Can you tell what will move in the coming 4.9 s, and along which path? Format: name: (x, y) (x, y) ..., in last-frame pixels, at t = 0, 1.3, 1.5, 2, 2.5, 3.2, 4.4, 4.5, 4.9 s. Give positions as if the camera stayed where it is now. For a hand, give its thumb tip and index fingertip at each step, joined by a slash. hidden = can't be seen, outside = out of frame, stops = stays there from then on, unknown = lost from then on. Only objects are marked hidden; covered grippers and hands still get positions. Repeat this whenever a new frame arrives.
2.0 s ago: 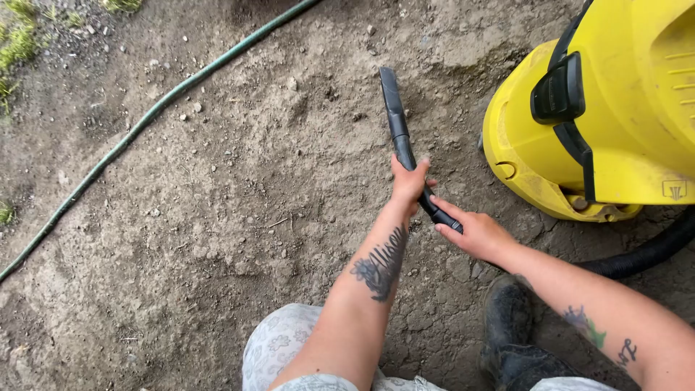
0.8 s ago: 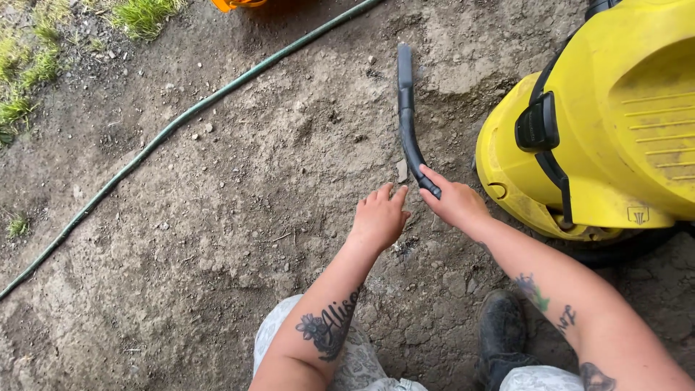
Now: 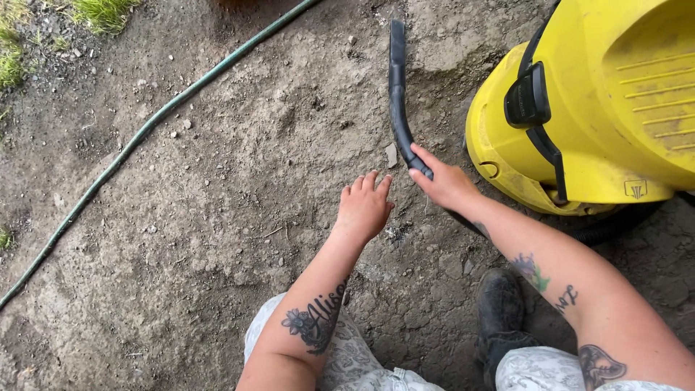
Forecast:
black vacuum hose with crevice nozzle: (400, 125) (441, 236) (437, 230) (461, 234) (450, 214) (428, 143) (458, 158) (463, 158) (450, 148)
left hand: (393, 205)/(386, 174) (398, 231)/(397, 198) (403, 234)/(400, 200) (404, 240)/(403, 208) (409, 238)/(406, 204) (410, 207)/(404, 176) (490, 216)/(479, 200) (483, 215)/(474, 196) (481, 201)/(470, 178)
right hand: (413, 173)/(416, 144) (486, 303)/(490, 272) (478, 292)/(483, 263) (508, 303)/(514, 273) (492, 279)/(501, 254) (466, 208)/(464, 163) (499, 221)/(491, 178) (502, 219)/(493, 175) (511, 186)/(489, 150)

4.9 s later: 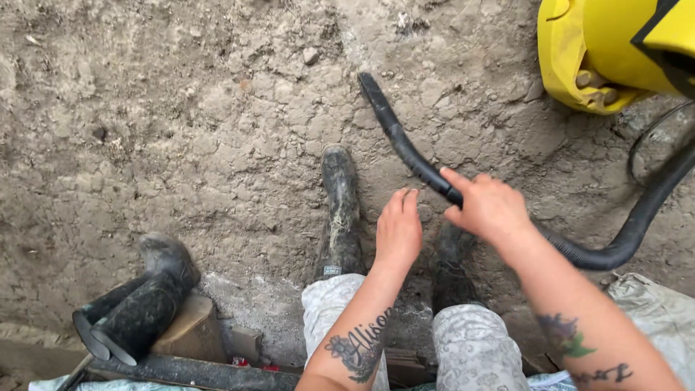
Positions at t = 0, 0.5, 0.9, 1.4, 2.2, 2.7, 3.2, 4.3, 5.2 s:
black vacuum hose with crevice nozzle: (408, 152) (431, 139) (426, 147) (441, 130) (469, 141) (468, 138) (465, 134) (441, 91) (432, 234)
left hand: (414, 216)/(413, 190) (482, 268)/(484, 247) (485, 257)/(486, 235) (474, 255)/(477, 233) (476, 223)/(467, 209) (469, 227)/(464, 210) (451, 208)/(442, 192) (457, 210)/(448, 186) (279, 161)/(261, 153)
right hand: (451, 217)/(444, 173) (469, 203)/(462, 163) (469, 199)/(453, 161) (465, 190)/(461, 149) (483, 211)/(485, 167) (487, 209)/(483, 165) (498, 182)/(474, 152) (466, 153)/(455, 110) (557, 259)/(540, 233)

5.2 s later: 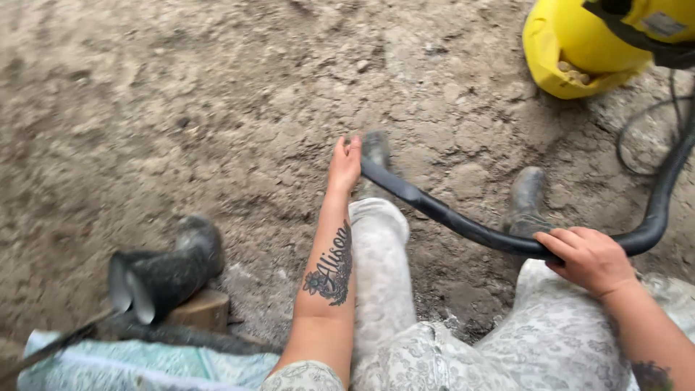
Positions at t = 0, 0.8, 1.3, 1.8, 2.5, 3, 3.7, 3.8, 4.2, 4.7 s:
black vacuum hose with crevice nozzle: (451, 219) (363, 275) (358, 273) (367, 277) (370, 275) (374, 277) (358, 264) (387, 232) (342, 277) (355, 181)
left hand: (356, 137)/(342, 136) (234, 277)/(243, 276) (248, 276)/(256, 277) (255, 273)/(262, 276) (259, 270)/(269, 270) (273, 274)/(276, 281) (242, 287)/(253, 267) (228, 296)/(237, 279) (239, 296)/(247, 276) (310, 191)/(312, 183)
right hand: (549, 265)/(537, 235) (472, 249)/(445, 235) (468, 251)/(438, 237) (482, 258)/(450, 242) (481, 261)/(451, 244) (484, 256)/(453, 241) (477, 227)/(451, 213) (476, 226)/(450, 211) (458, 246)/(434, 229) (393, 243)/(392, 206)

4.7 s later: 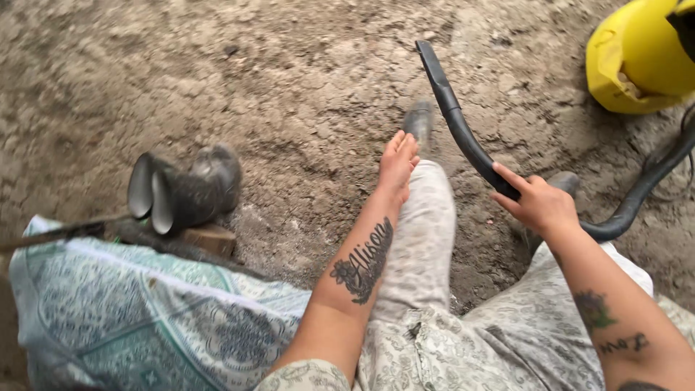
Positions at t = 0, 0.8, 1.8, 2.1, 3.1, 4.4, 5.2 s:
black vacuum hose with crevice nozzle: (463, 136) (418, 103) (391, 96) (384, 100) (392, 121) (523, 143) (583, 191)
left hand: (410, 138)/(402, 133) (510, 79)/(510, 56) (499, 83)/(499, 67) (496, 81)/(498, 64) (454, 84)/(453, 73) (478, 136)/(476, 111) (502, 189)/(506, 176)
right hand: (492, 202)/(496, 167) (438, 142)/(435, 118) (411, 127)/(405, 113) (410, 127)/(403, 112) (432, 135)/(431, 116) (514, 179)/(531, 165) (577, 262)/(597, 231)

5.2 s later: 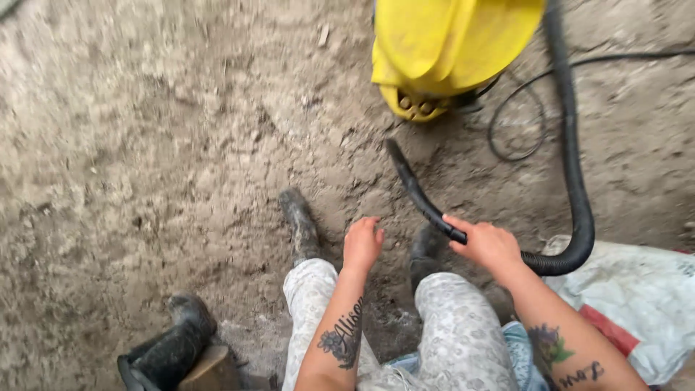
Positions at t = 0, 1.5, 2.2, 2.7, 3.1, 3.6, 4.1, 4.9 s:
black vacuum hose with crevice nozzle: (417, 195) outside outside outside outside outside outside outside
yellow canister vacuum cleaner: (451, 49) (433, 57) (460, 105) (446, 183) (462, 185) (455, 203) (447, 240) (447, 240)
left hand: (379, 230)/(375, 218) (488, 24)/(468, 25) (479, 83)/(473, 77) (454, 180)/(457, 177) (464, 188)/(465, 187) (457, 165)/(449, 167) outside outside
right hand: (451, 243)/(446, 211) outside outside outside outside outside outside outside

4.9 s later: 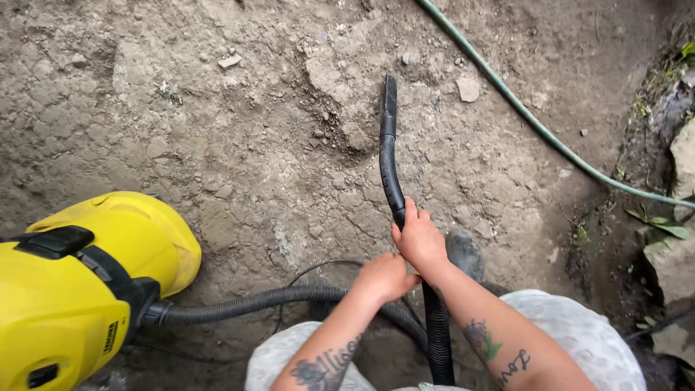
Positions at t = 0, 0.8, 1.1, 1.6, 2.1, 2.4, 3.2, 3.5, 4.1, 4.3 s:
black vacuum hose with crevice nozzle: (389, 168) (382, 164) (368, 169) (335, 154) (332, 77) (373, 194) (361, 245) (344, 264) (344, 256) (333, 258)
left hand: (419, 279)/(404, 258) (373, 259)/(371, 223) (379, 257)/(374, 223) (430, 279)/(421, 271) (359, 296)/(337, 283) (289, 275)/(283, 272) (294, 343)/(290, 321) (297, 341)/(293, 318) (301, 336)/(297, 315) (302, 336)/(297, 315)
right hand: (394, 227)/(412, 197) (398, 228)/(394, 192) (382, 226)/(383, 192) (361, 214)/(355, 170) (364, 109)/(331, 61) (453, 189)/(407, 168) (432, 219)/(397, 225) (406, 222)/(373, 241) (402, 220)/(371, 231) (389, 220)/(361, 233)

